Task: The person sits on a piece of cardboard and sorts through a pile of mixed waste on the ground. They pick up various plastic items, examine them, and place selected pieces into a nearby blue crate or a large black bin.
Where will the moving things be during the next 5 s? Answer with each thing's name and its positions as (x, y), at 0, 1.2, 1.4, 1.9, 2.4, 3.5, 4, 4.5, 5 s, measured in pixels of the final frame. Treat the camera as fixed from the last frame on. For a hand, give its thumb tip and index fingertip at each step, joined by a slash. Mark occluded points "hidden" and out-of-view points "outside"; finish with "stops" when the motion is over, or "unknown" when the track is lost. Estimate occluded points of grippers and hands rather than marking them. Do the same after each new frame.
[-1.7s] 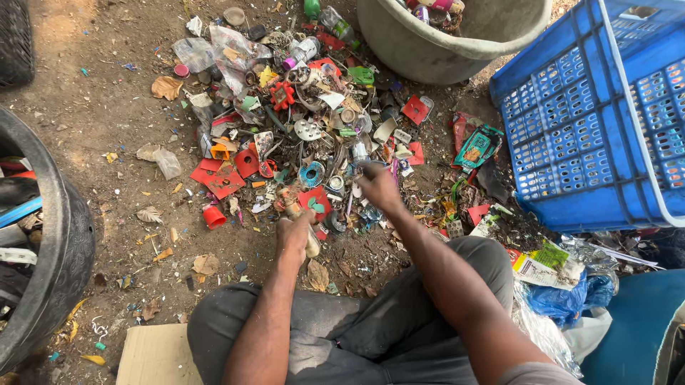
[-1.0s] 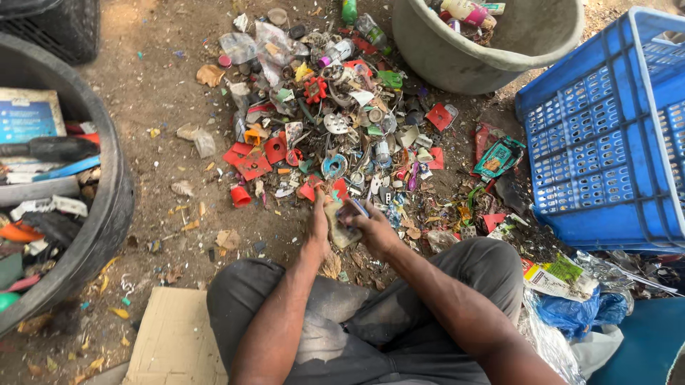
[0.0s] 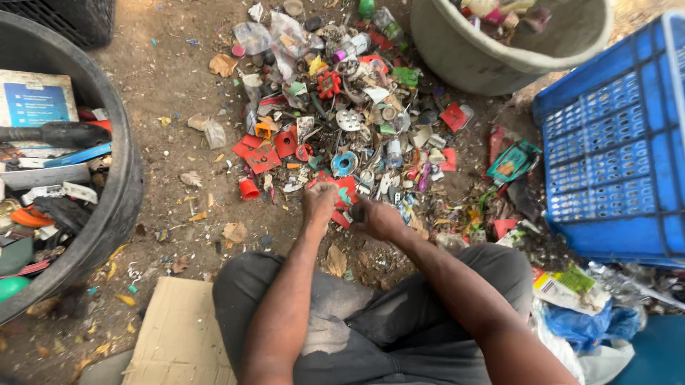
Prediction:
dark gray flat plastic piece: (358, 212) (342, 206) (343, 206) (340, 185) (367, 161) hidden hidden hidden hidden
red square plate with hole: (340, 218) (340, 218) (340, 218) (340, 218) (340, 218) (340, 218) (340, 218) (335, 235) (347, 250)
red square plate with hole: (320, 181) (320, 181) (320, 181) (320, 181) (320, 181) (316, 193) (299, 176) (312, 209) (416, 218)
left hand: (334, 185)/(335, 187) (330, 184)/(342, 193) (339, 188)/(347, 195) (322, 186)/(334, 196) (313, 181)/(319, 179) (314, 194)/(308, 181) (299, 183)/(296, 185) (306, 211)/(304, 212) (341, 227)/(336, 225)
right hand: (363, 214)/(365, 194) (390, 185)/(379, 178) (389, 204)/(382, 198) (349, 187)/(347, 179) (373, 166)/(374, 161) (337, 217)/(342, 192) (344, 200)/(345, 186) (346, 248)/(338, 248) (365, 217)/(376, 217)

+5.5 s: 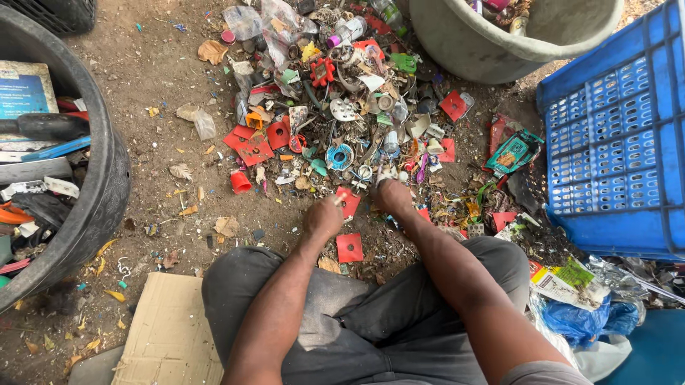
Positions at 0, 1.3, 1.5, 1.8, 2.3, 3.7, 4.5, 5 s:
pale pink pen-like stick: hidden (321, 195) (318, 193) (333, 206) (308, 194) (323, 186) (322, 181) (327, 194)
purple toothbrush handle: (422, 168) (422, 168) (422, 168) (422, 168) (422, 168) (422, 168) (375, 179) (347, 185)
light blue plastic stick: hidden hidden hidden hidden (395, 208) (395, 208) (379, 181) (368, 163)
left hand: (343, 210)/(343, 208) (330, 176)/(334, 182) (330, 179)/(331, 182) (334, 173)/(345, 183) (319, 174)/(319, 175) (336, 172)/(335, 171) (335, 169)/(335, 169) (335, 172)/(341, 176)
right hand: (370, 192)/(383, 197) (353, 192)/(362, 190) (364, 194)/(372, 193) (342, 194)/(346, 192) (404, 172)/(400, 169) (448, 131)/(442, 132) (421, 163)/(428, 167) (368, 172)/(363, 168)

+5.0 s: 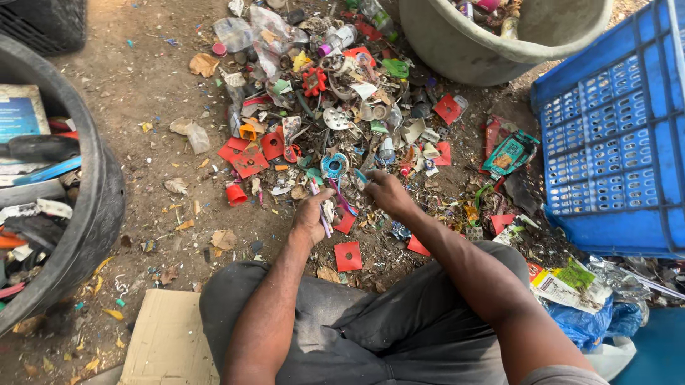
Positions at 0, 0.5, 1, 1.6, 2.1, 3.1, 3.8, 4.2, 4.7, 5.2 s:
red square plate with hole: (442, 154) (442, 154) (442, 154) (442, 154) (442, 154) (442, 154) (442, 154) (443, 147) (436, 151) (429, 157)
pale pink pen-like stick: (322, 210) (301, 200) (303, 196) (293, 194) (318, 202) (330, 201) (325, 198) (326, 200) (325, 200) (321, 195)
light blue plastic stick: (362, 178) (344, 204) (516, 12) hidden hidden hidden hidden hidden hidden hidden
curved blue plastic strip: (341, 198) (341, 198) (341, 198) (462, 103) hidden hidden hidden hidden hidden hidden
left hand: (329, 187)/(335, 191) (311, 185)/(311, 185) (316, 184)/(315, 185) (302, 174)/(296, 170) (330, 187)/(329, 187) (335, 180)/(342, 185) (339, 189)/(339, 183) (340, 189)/(340, 184) (337, 189)/(335, 185) (336, 187)/(334, 184)
right hand: (362, 186)/(357, 182) (351, 203)/(351, 202) (432, 122)/(432, 120) (469, 117)/(462, 114) (403, 175)/(409, 182) (405, 166)/(404, 166) (450, 147)/(452, 136) (420, 163)/(435, 160) (418, 140)/(431, 125) (429, 140)/(437, 125)

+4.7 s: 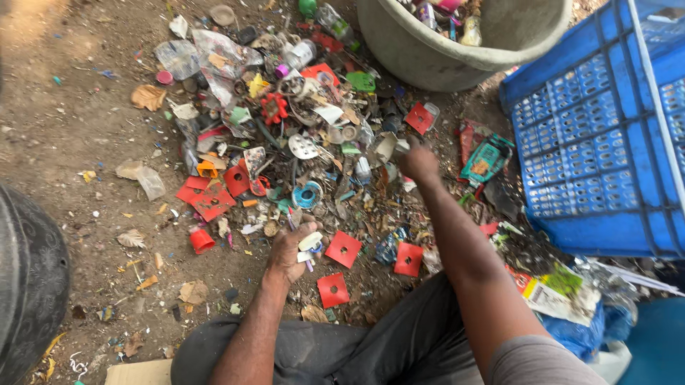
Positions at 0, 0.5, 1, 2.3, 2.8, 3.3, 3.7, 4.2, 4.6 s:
red square plate with hole: (344, 249) (344, 249) hidden (328, 257) (330, 247) stops
pale pink pen-like stick: (301, 241) (297, 235) (61, 286) outside stops
small red plastic cup: (201, 240) (201, 240) (201, 240) (201, 240) (279, 231) (343, 224) hidden hidden hidden
small clear bottle: (363, 170) (363, 170) (363, 170) (363, 170) (363, 170) (363, 170) (363, 170) (350, 186) (404, 146)
left hand: (313, 225)/(311, 220) (312, 222)/(310, 218) (42, 232)/(24, 223) (20, 245)/outside (191, 236)/(189, 237) (277, 242)/(262, 214) (278, 221)/(269, 202) (285, 224)/(277, 205) (288, 226)/(285, 211)
right hand: (394, 157)/(406, 140) (406, 156)/(412, 140) (167, 240)/(151, 209) (327, 238)/(318, 230) (331, 237)/(317, 220) (333, 229)/(332, 219) (381, 131)/(380, 124) (347, 195)/(355, 166) (415, 148)/(416, 136)

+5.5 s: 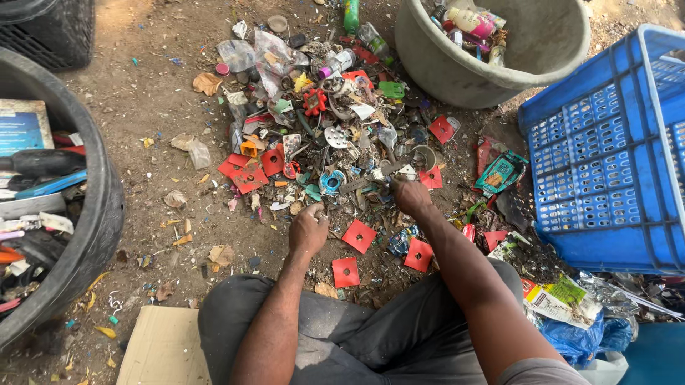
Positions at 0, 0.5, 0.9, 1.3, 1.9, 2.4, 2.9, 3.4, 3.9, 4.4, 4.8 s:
flat brown strip: (359, 183) (359, 183) (359, 183) (359, 183) (359, 183) (359, 183) (359, 183) (359, 183) (377, 208) (332, 251) hidden
small dark gray cap: hidden hidden hidden hidden hidden hidden hidden hidden hidden (381, 185) (333, 226)
left hand: (324, 221)/(320, 209) (355, 221)/(348, 207) (377, 231)/(375, 221) (362, 226)/(357, 228) (355, 224)/(340, 194) (326, 203)/(325, 197) (297, 192)/(296, 187) (306, 198)/(304, 193) (325, 202)/(326, 201) (338, 216)/(337, 209) (331, 204)/(335, 207)
right hand: (395, 189)/(392, 186) (387, 208)/(385, 207) (382, 199)/(382, 204) (375, 205)/(372, 198) (415, 182)/(418, 173) (354, 248)/(347, 217) (384, 292)/(365, 275) (401, 151)/(397, 142) (394, 186)/(398, 186) (378, 196)/(380, 191) (403, 177)/(401, 173)

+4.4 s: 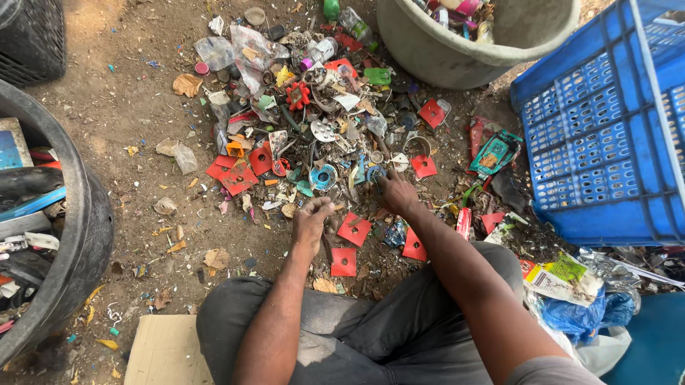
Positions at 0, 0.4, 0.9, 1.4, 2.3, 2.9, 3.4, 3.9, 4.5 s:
blue plastic ring: hidden (321, 176) (321, 176) (334, 224) (313, 215) (328, 224) (341, 239) (341, 228) (334, 228)
round teal and white plastic part: (322, 176) (322, 176) (322, 176) (322, 176) (324, 172) (404, 196) hidden hidden hidden
beige tape-like ring: (417, 148) (417, 148) (417, 148) (417, 148) (417, 148) (417, 148) (420, 146) (482, 9) (483, 28)
small dark gray cap: (376, 174) (328, 219) (327, 219) hidden hidden hidden hidden hidden hidden
left hand: (332, 208)/(331, 201) (324, 197)/(329, 199) (325, 197)/(329, 196) (328, 202)/(330, 198) (299, 198)/(302, 196) (326, 212)/(319, 196) (339, 220)/(341, 218) (340, 210)/(341, 209) (335, 211)/(337, 210)
right hand: (373, 185)/(375, 180) (397, 165)/(395, 160) (399, 170)/(400, 172) (378, 201)/(387, 203) (338, 182)/(340, 177) (412, 180)/(413, 180) (422, 148)/(424, 142) (470, 69)/(469, 52) (406, 174)/(408, 168)

